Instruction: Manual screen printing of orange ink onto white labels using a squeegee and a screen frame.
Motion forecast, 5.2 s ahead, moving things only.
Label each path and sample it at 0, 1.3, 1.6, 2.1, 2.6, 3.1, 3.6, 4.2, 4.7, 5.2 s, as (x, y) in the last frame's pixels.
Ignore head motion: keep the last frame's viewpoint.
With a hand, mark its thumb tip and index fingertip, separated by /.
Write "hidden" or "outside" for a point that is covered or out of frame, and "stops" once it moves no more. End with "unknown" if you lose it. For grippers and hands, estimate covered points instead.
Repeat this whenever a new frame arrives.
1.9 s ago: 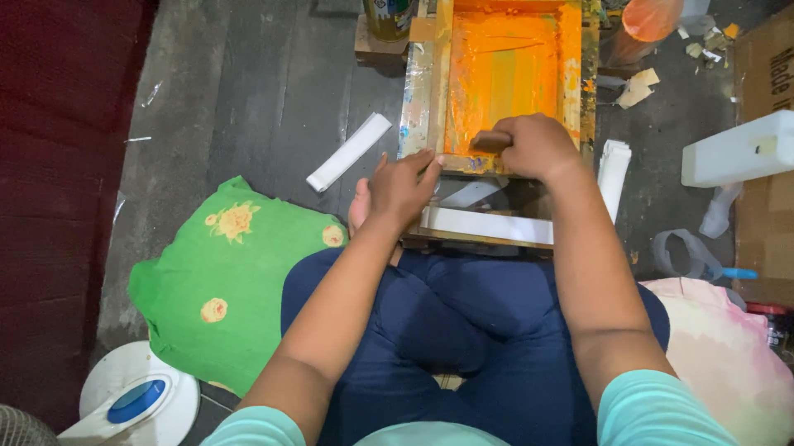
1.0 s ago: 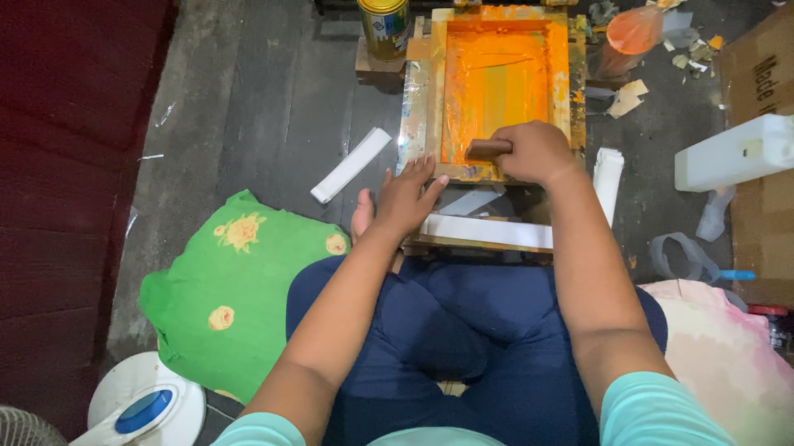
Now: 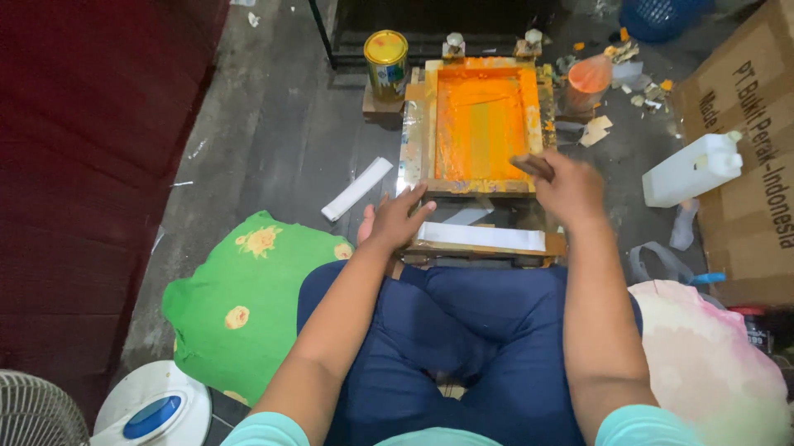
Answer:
wooden squeegee: (533, 167) (519, 178) (521, 177) (530, 170) (538, 150) stops
orange-inked wooden screen frame: (481, 128) (481, 128) (484, 127) (488, 124) (491, 116) stops
left hand: (433, 204)/(424, 186) (430, 206)/(420, 187) (422, 204)/(418, 195) (458, 222)/(451, 211) (470, 235)/(468, 209) (477, 239)/(473, 205) (481, 236)/(474, 200) (480, 235)/(471, 209) (483, 242)/(475, 216) (478, 232)/(472, 220)
right hand: (539, 180)/(537, 167) (506, 199)/(501, 159) (505, 197)/(505, 159) (504, 194)/(506, 163) (508, 176)/(512, 153) stops

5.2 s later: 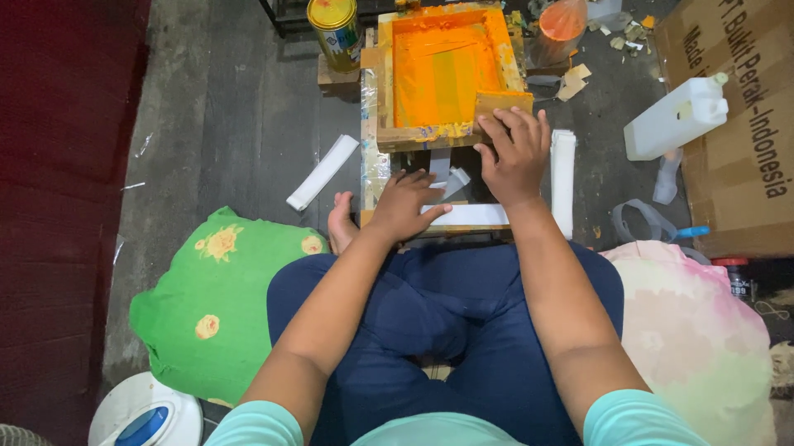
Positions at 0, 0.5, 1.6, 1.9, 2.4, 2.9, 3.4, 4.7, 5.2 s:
wooden squeegee: (504, 109) (505, 111) (496, 144) stops
orange-inked wooden screen frame: (449, 76) (451, 76) (449, 92) stops
translucent white label strip: (439, 166) (435, 167) (440, 197) (441, 190) (464, 201) (468, 209) (472, 205) (404, 179) (401, 179)
left hand: (449, 209)/(443, 195) (428, 196)/(431, 193) (388, 181)/(383, 175) (384, 177)/(382, 173) (405, 180)/(415, 173) (423, 193)/(431, 200) (405, 182)/(415, 185) (331, 160)/(349, 156) (327, 160)/(344, 154)
right hand: (476, 144)/(477, 121) (477, 145)/(478, 120) (481, 171)/(474, 137) (426, 213)/(441, 160) (420, 200)/(418, 174) (425, 199)/(419, 180) (435, 193)/(427, 178) (446, 182)/(442, 168) (450, 180)/(442, 167)

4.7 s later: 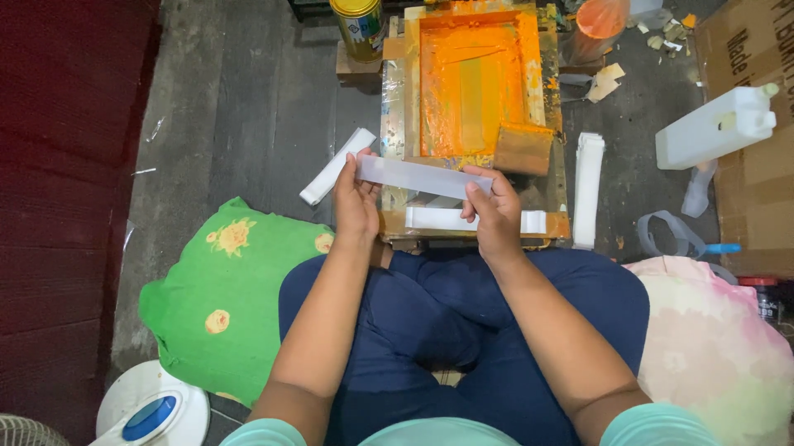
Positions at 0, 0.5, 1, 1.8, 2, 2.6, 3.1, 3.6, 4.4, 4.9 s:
translucent white label strip: (424, 178) (421, 177) (417, 175) (405, 175) (397, 177) (392, 182) (410, 180) (426, 178) (453, 168) (454, 160)
left hand: (346, 154)/(364, 148) (342, 153)/(359, 146) (339, 153)/(355, 144) (408, 170)/(419, 146) (424, 178)/(434, 154) (445, 183)/(454, 171) (424, 177)/(430, 162) (415, 179)/(419, 157) (406, 168)/(402, 155) (391, 164)/(393, 154)
right hand: (470, 185)/(466, 168) (475, 182)/(466, 167) (479, 180)/(469, 166) (473, 182)/(468, 172) (465, 184)/(462, 177) (455, 190)/(457, 184) (473, 180)/(476, 177) (492, 173)/(493, 168) (524, 162)/(524, 156) (518, 168)/(518, 159)

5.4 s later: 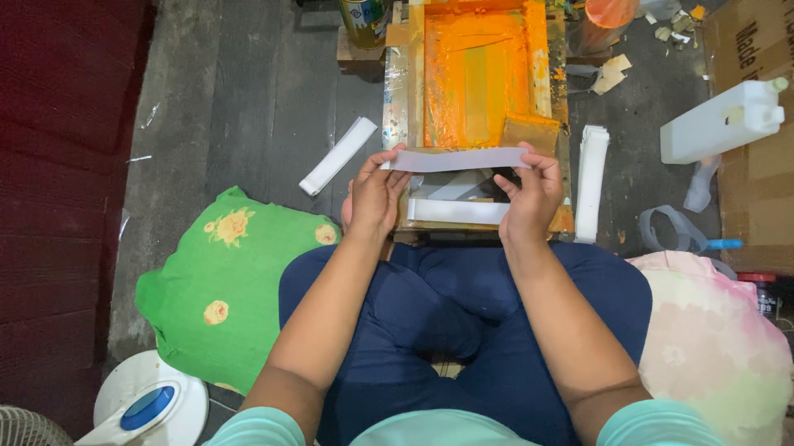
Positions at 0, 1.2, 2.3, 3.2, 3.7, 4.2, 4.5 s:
translucent white label strip: (455, 160) (480, 176) (502, 189) (480, 179) (454, 171) (441, 165) (439, 170)
left hand: (391, 163)/(394, 154) (402, 176)/(415, 148) (438, 196)/(433, 161) (414, 179)/(410, 171) (387, 167)/(382, 159) (370, 160)/(367, 153) (405, 174)/(401, 189)
right hand: (523, 165)/(524, 160) (499, 163)/(482, 148) (444, 192)/(437, 176) (465, 179)/(452, 164) (482, 170)/(474, 156) (506, 170)/(498, 153) (506, 172)/(499, 153)

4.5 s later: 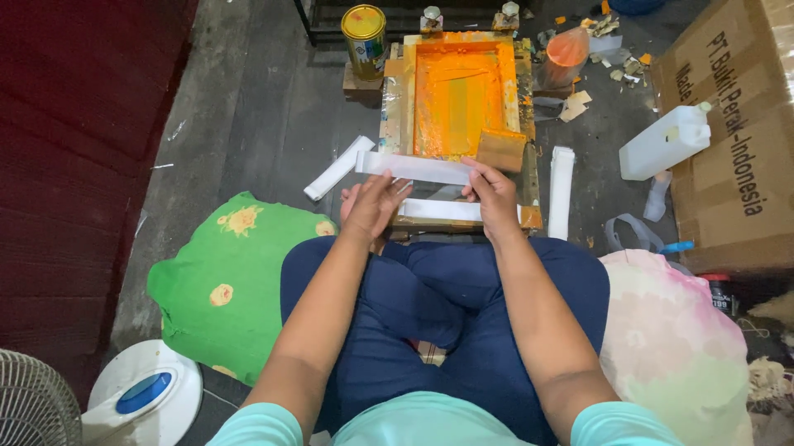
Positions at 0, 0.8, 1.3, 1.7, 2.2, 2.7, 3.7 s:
translucent white label strip: (416, 168) (404, 182) (413, 177) (420, 173) (427, 169) (388, 149) (350, 154)
left hand: (387, 170)/(383, 183) (431, 179)/(436, 195) (421, 173)/(431, 190) (410, 167)/(424, 178) (381, 167)/(387, 176) (347, 163)/(349, 164) (332, 189)/(330, 182)
right hand: (471, 172)/(466, 158) (461, 183)/(460, 175) (470, 179)/(469, 173) (476, 176)/(476, 169) (485, 170)/(484, 163) (442, 139)/(439, 131) (369, 123)/(363, 122)

